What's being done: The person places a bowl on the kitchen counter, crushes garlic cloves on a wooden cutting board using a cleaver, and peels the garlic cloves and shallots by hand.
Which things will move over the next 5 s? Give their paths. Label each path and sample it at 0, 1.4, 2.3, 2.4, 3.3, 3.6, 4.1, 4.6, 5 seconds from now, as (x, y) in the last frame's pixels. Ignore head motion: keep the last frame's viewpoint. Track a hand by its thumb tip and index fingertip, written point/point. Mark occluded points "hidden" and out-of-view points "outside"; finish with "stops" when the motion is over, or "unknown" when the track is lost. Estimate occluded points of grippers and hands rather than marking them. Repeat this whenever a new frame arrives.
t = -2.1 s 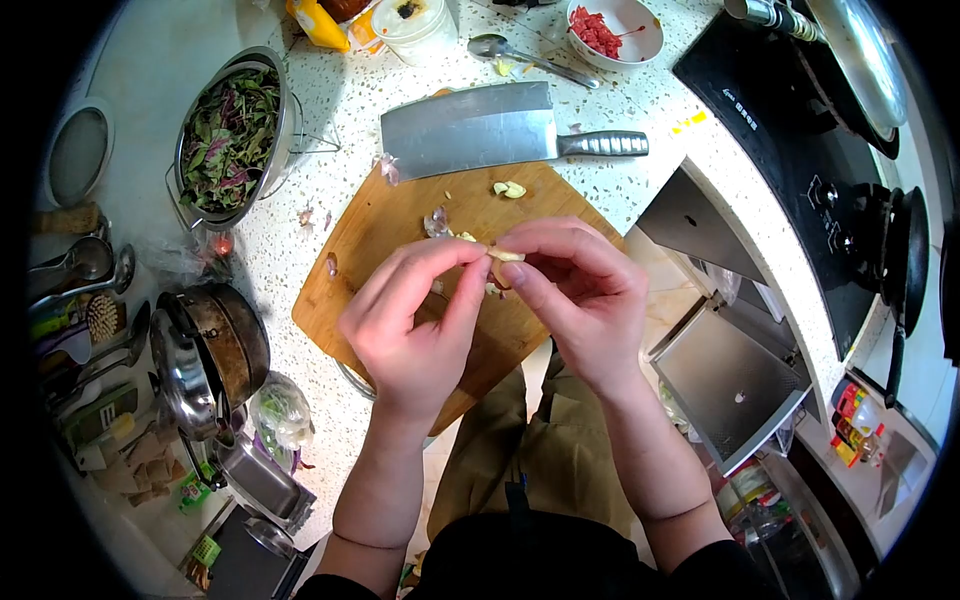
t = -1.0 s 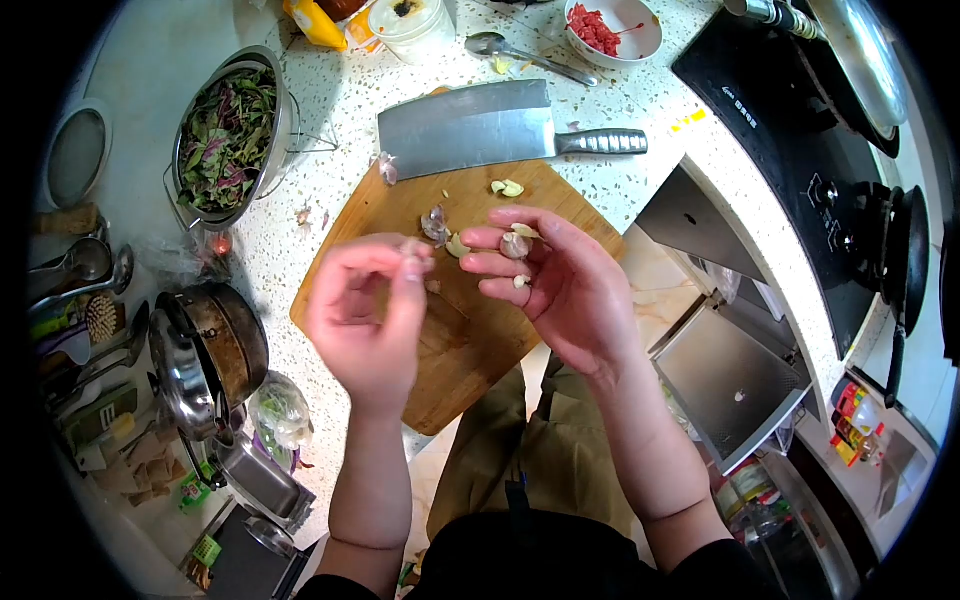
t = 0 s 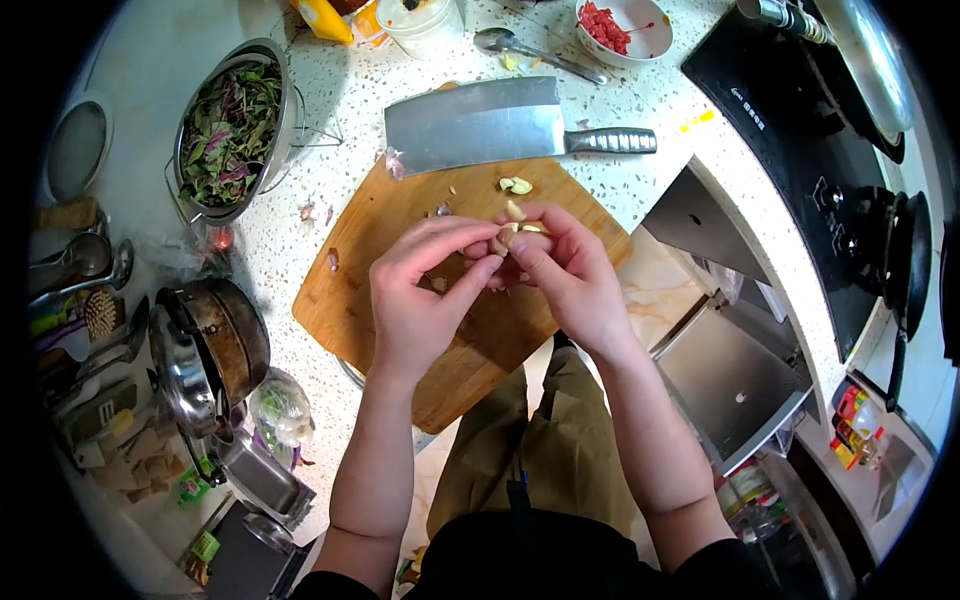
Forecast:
handful of crushed garlic cloves: (513, 232) (501, 243) (503, 251) (494, 255) hidden hidden hidden (528, 229) (528, 229)
small garlic piece: (497, 286) (497, 286) (497, 286) (497, 286) (497, 286) (497, 286) (497, 286) (463, 284) (432, 283)
purple garlic skin clump: (442, 211) (442, 211) (442, 211) (442, 211) (442, 211) (442, 211) (412, 257) (344, 271) (344, 271)
left hand: (492, 259)/(491, 231) (482, 258)/(473, 248) (471, 266)/(473, 260) (473, 269)/(475, 264) (378, 257)/(375, 252) (419, 236)/(429, 210) (417, 262)/(418, 237) (436, 301)/(430, 281) (400, 286)/(397, 274)
right hand: (516, 236)/(495, 228) (515, 234)/(504, 219) (495, 263)/(484, 243) (493, 260)/(483, 250) (506, 226)/(498, 208) (507, 236)/(496, 222) (509, 240)/(497, 224) (480, 297)/(484, 291) (467, 263)/(466, 252)

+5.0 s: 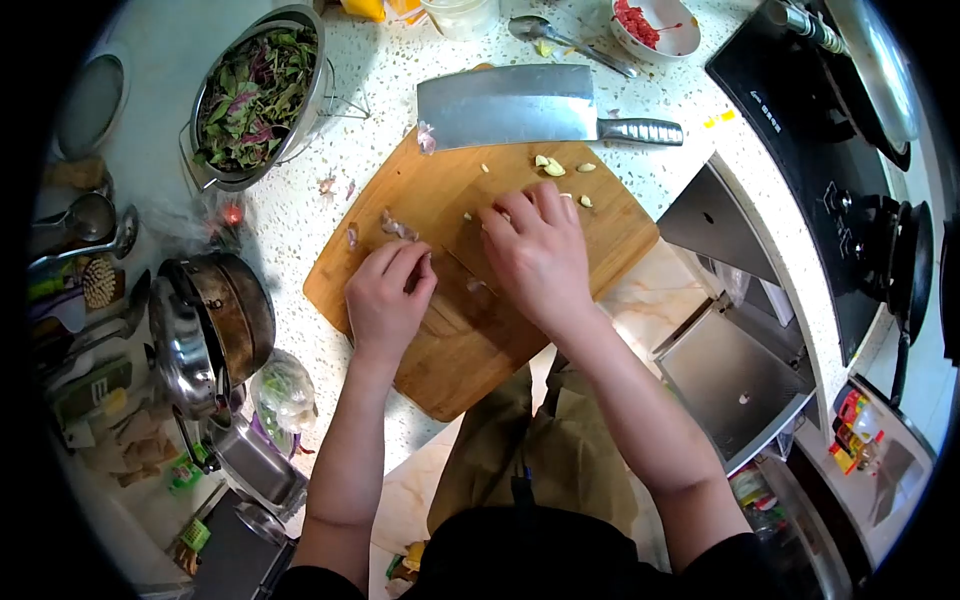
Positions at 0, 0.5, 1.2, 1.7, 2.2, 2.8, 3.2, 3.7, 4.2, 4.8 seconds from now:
small garlic piece: (465, 256) (421, 249) (477, 259) (504, 248) hidden hidden hidden hidden hidden hidden
purple garlic skin clump: (398, 226) (398, 226) (398, 226) (398, 226) (398, 226) (398, 226) (398, 226) (398, 226) (385, 239) (376, 250)
pink papery garlic skin: (426, 138) (426, 138) (426, 138) (426, 138) (425, 143) (394, 221) stops
pale garlic stem scrap: (543, 48) (543, 48) (543, 48) (543, 48) (543, 48) (543, 48) (507, 88) (454, 156) (399, 240) (399, 246)
left hand: (424, 263)/(422, 250) (410, 254)/(413, 240) (453, 269)/(455, 256) (445, 258)/(448, 246) (425, 171)/(418, 145) (338, 211)/(322, 190) (348, 198)/(338, 178) (326, 204)/(327, 201) (386, 274)/(379, 265) (413, 263)/(368, 218)
right hand: (499, 240)/(499, 228) (439, 259)/(430, 242) (474, 277)/(469, 243) (502, 256)/(498, 234) (553, 148)/(550, 141) (460, 162)/(452, 153) (579, 42)/(553, 40) (553, 34)/(553, 37) (453, 197)/(446, 191) (730, 133)/(729, 123)

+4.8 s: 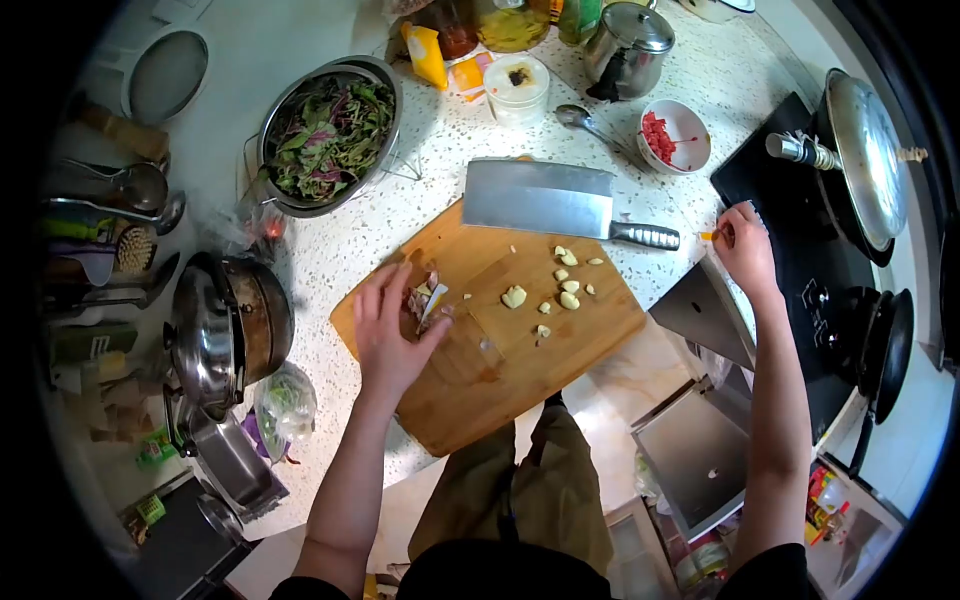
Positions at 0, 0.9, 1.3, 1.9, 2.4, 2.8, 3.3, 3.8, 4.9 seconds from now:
steel cleaver: (555, 201) (555, 201) (555, 201) (555, 201) (554, 200) (575, 186) (641, 225) (465, 253) (742, 344)
yellow and white wrapper strip: (711, 235) (434, 328) (434, 328) (434, 328) (434, 328) (442, 333) (419, 320) stops
purple garlic skin clump: (420, 303) (395, 296) (422, 303) (420, 310) stops
left hand: (441, 317)/(410, 272) (392, 323)/(379, 290) (421, 303)/(427, 277) (460, 312)/(434, 269) (554, 351)/(556, 343) (456, 317)/(450, 306) (511, 282)/(512, 273) (441, 346)/(443, 321) (673, 224)/(683, 209)
right hand: (722, 238)/(722, 230) (442, 315)/(450, 301) (546, 381)/(541, 350) (513, 336)/(502, 292) (627, 233)/(600, 198) (632, 256)/(618, 223) (650, 322)/(639, 302) (467, 335)/(467, 306) (710, 408)/(707, 404)

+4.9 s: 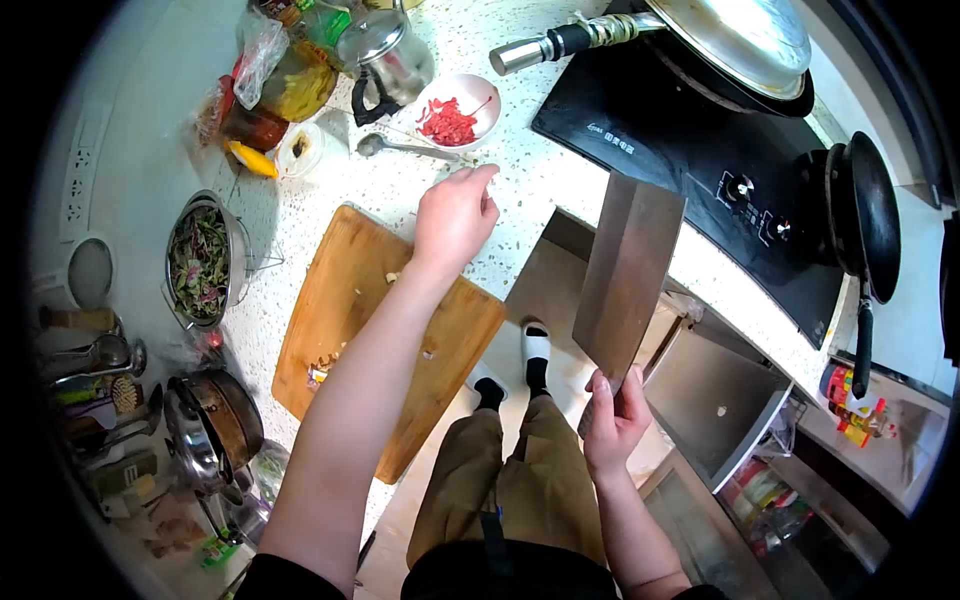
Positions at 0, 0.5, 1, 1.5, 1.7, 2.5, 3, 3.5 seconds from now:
steel cleaver: (626, 292) (581, 306) (505, 350) (510, 347) (503, 348) (464, 371) (415, 375) (397, 368)
yellow and white wrapper strip: (318, 376) (318, 376) (326, 379) (334, 382) (337, 383) (341, 383) (340, 384) (332, 383)
left hand: (489, 199)/(495, 179) (408, 260)/(403, 254) (363, 378)/(355, 362) (367, 387)/(361, 382) (334, 381)/(330, 377) (331, 385)/(325, 383) (374, 390)/(328, 339) (320, 370)/(296, 346)
right hand: (599, 381)/(596, 377) (579, 401)/(577, 395) (523, 432)/(518, 421) (523, 428)/(518, 418) (516, 429)/(512, 422) (494, 448)/(487, 435) (452, 435)/(442, 424) (429, 422)/(423, 420)

